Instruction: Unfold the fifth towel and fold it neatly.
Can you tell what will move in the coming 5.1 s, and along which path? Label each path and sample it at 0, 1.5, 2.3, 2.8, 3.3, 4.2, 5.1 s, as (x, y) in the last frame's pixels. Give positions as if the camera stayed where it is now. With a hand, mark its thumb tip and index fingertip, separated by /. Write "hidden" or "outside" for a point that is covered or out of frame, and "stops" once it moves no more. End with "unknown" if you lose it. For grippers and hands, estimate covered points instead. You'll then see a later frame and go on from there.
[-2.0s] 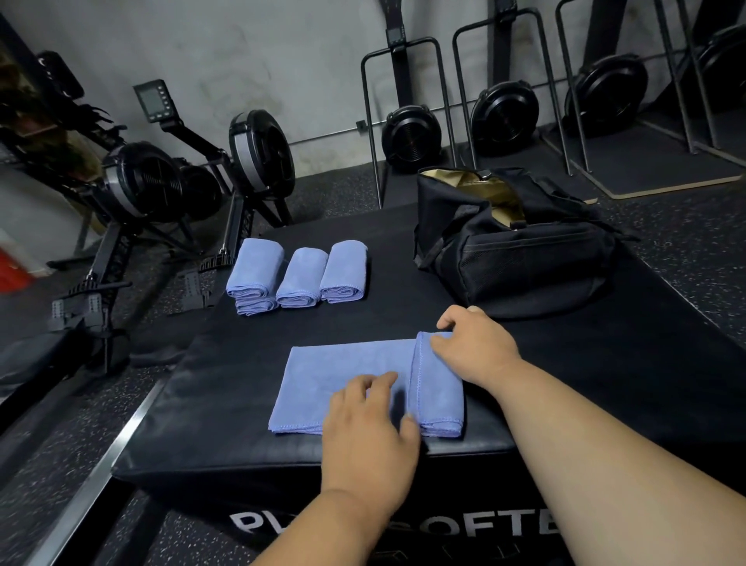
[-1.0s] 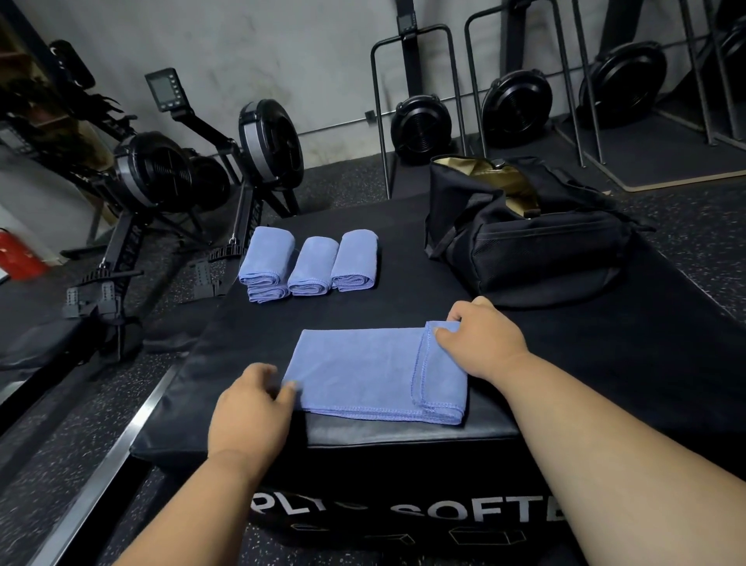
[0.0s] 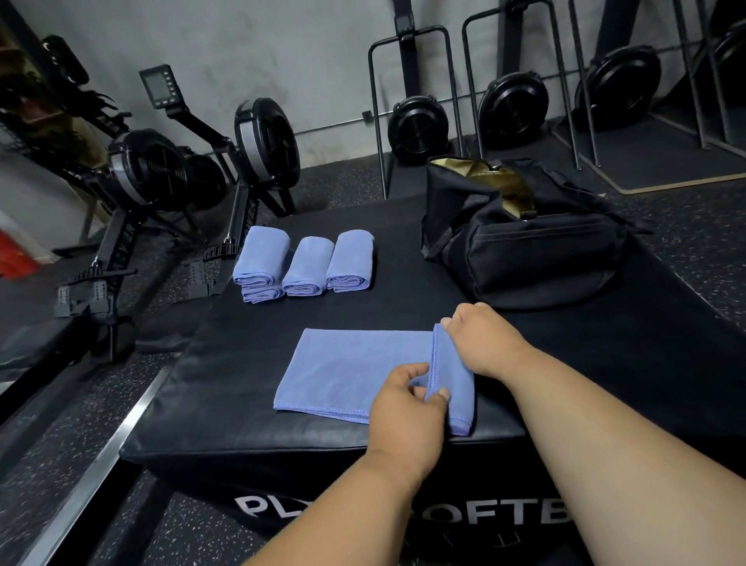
light blue towel: (375, 376) (358, 370) (360, 368) (360, 367) (359, 372) (355, 380) (348, 368)
left hand: (440, 388)/(428, 366) (394, 392)/(408, 397) (388, 387)/(370, 396) (433, 430)/(395, 372) (363, 421)/(370, 422) (345, 421)/(324, 380) (317, 380)/(315, 375)
right hand: (449, 316)/(457, 329) (428, 331)/(405, 314) (404, 335)/(397, 313) (405, 330)/(394, 312) (401, 342)/(393, 348) (390, 358)/(412, 361) (378, 366)/(369, 349)

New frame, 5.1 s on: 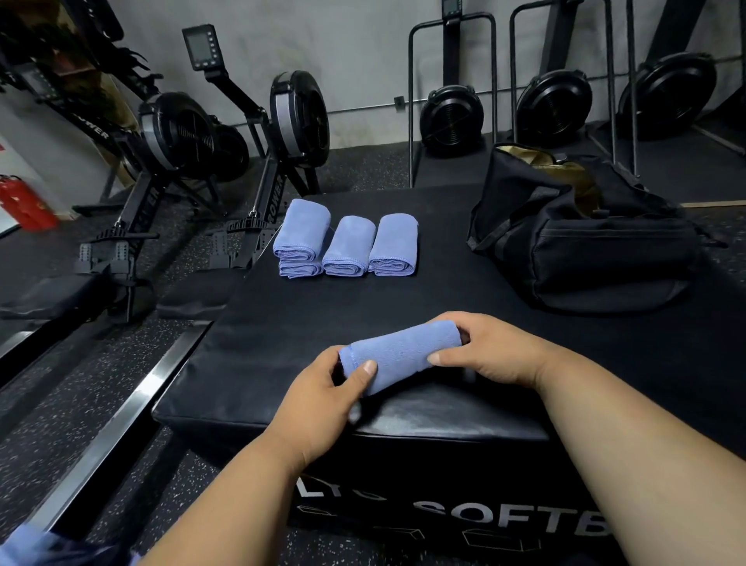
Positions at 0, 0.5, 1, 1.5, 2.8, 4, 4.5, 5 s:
light blue towel: (401, 355) (402, 353) (394, 348) (425, 342) (384, 354) (359, 376) (382, 392) (385, 396)
left hand: (369, 364)/(366, 358) (368, 365)/(351, 399) (367, 357)/(339, 342) (382, 384)/(395, 339) (317, 352)/(308, 357) (386, 397)/(363, 407) (332, 399)/(307, 392) (306, 360)/(277, 344)
right hand: (432, 356)/(423, 337) (428, 322)/(432, 344) (417, 315)/(432, 327) (466, 339)/(457, 317) (437, 314)/(439, 296) (446, 355)/(415, 318) (464, 385)/(440, 376) (458, 403)/(444, 388)

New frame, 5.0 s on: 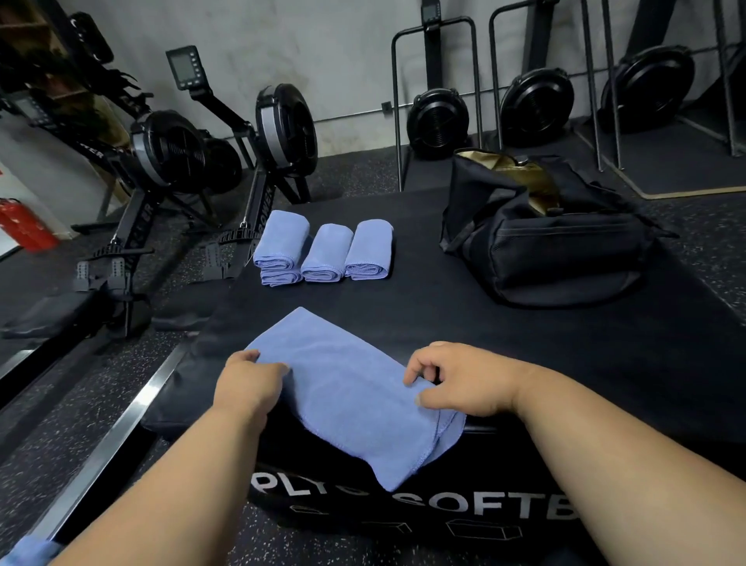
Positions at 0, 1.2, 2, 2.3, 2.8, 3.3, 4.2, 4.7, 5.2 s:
light blue towel: (356, 393) (362, 346) (365, 343) (365, 345) (349, 345) stops
left hand: (283, 363)/(256, 349) (333, 429)/(352, 362) (351, 421)/(355, 417) (346, 419)/(349, 422) (319, 382)/(321, 398) (318, 391)/(310, 376) (317, 429)/(338, 397) (314, 390)/(316, 406) (319, 370)/(312, 365)
right hand: (419, 395)/(406, 382) (439, 395)/(402, 387) (444, 398)/(440, 390) (433, 402)/(420, 391) (401, 355)/(415, 370) (394, 369)/(403, 371) (418, 391)/(389, 385) (401, 370)/(414, 382) (394, 351)/(422, 376)

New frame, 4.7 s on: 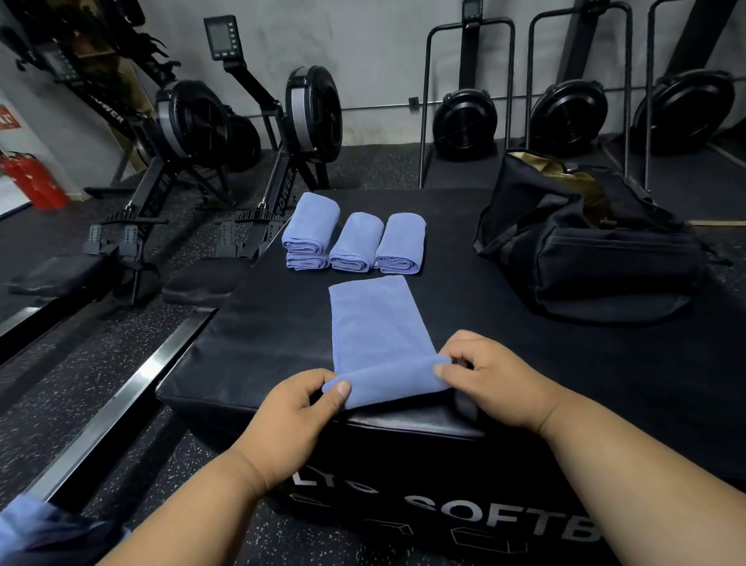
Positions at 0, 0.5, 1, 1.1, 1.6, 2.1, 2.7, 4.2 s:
light blue towel: (382, 342) (381, 342) (379, 343) (379, 345) (384, 372) (379, 364) (386, 370) (425, 345)
left hand: (346, 382)/(346, 399) (349, 361)/(341, 356) (362, 412)/(359, 364) (354, 410)/(358, 362) (342, 385)/(332, 417) (337, 357)/(324, 371) (350, 393)/(353, 365) (398, 350)/(381, 366)
right hand: (437, 372)/(452, 385) (430, 351)/(458, 379) (424, 367)/(415, 360) (425, 398)/(406, 367) (439, 380)/(454, 391) (426, 352)/(437, 362) (426, 380)/(419, 363) (432, 293)/(439, 290)

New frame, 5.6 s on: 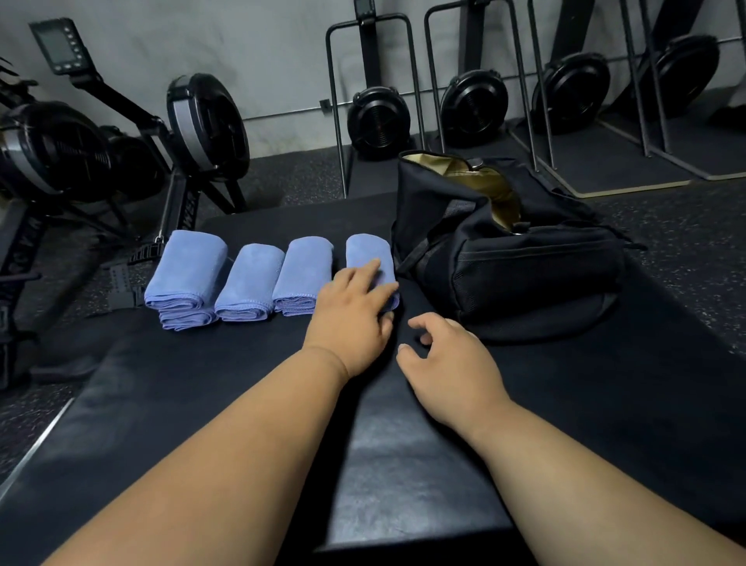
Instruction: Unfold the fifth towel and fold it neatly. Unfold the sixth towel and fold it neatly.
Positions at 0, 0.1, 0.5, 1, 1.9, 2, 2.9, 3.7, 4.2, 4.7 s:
light blue towel: (372, 267) (371, 266) (354, 263) (348, 266) stops
left hand: (385, 313)/(389, 287) (383, 314)/(389, 288) (364, 318)/(368, 282) (290, 444)/(276, 382) outside outside outside unknown
right hand: (404, 343)/(410, 320) (402, 347)/(407, 327) (401, 347)/(405, 333) (344, 384)/(351, 361) outside outside outside outside outside outside

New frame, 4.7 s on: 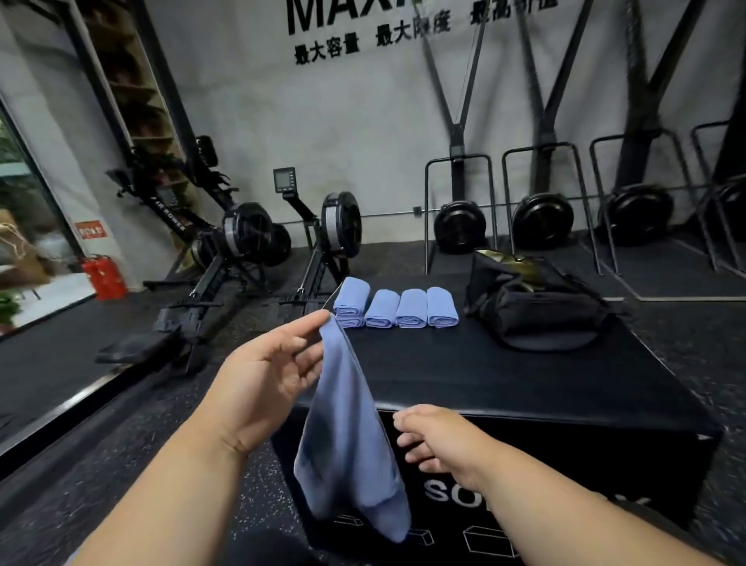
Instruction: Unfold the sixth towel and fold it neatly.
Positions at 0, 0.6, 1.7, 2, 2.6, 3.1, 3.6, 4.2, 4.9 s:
light blue towel with logo: (347, 438) (337, 449) (351, 418) (384, 400) (419, 316) (416, 365) (418, 365) (411, 366) (411, 371)
left hand: (303, 346)/(331, 318) (251, 339)/(291, 303) (228, 342)/(228, 317) (273, 306)/(272, 273) (364, 246)/(357, 223) (378, 349)/(370, 348) (378, 342)/(373, 350) (350, 400)/(340, 397) (345, 408)/(344, 423)
right hand: (397, 422)/(393, 425) (372, 443)/(374, 459) (452, 310)/(456, 302) (488, 289)/(498, 277) (478, 233)/(484, 228) (473, 354)/(473, 352) (470, 332)/(479, 343) (475, 387)/(476, 397) (472, 421)/(480, 432)

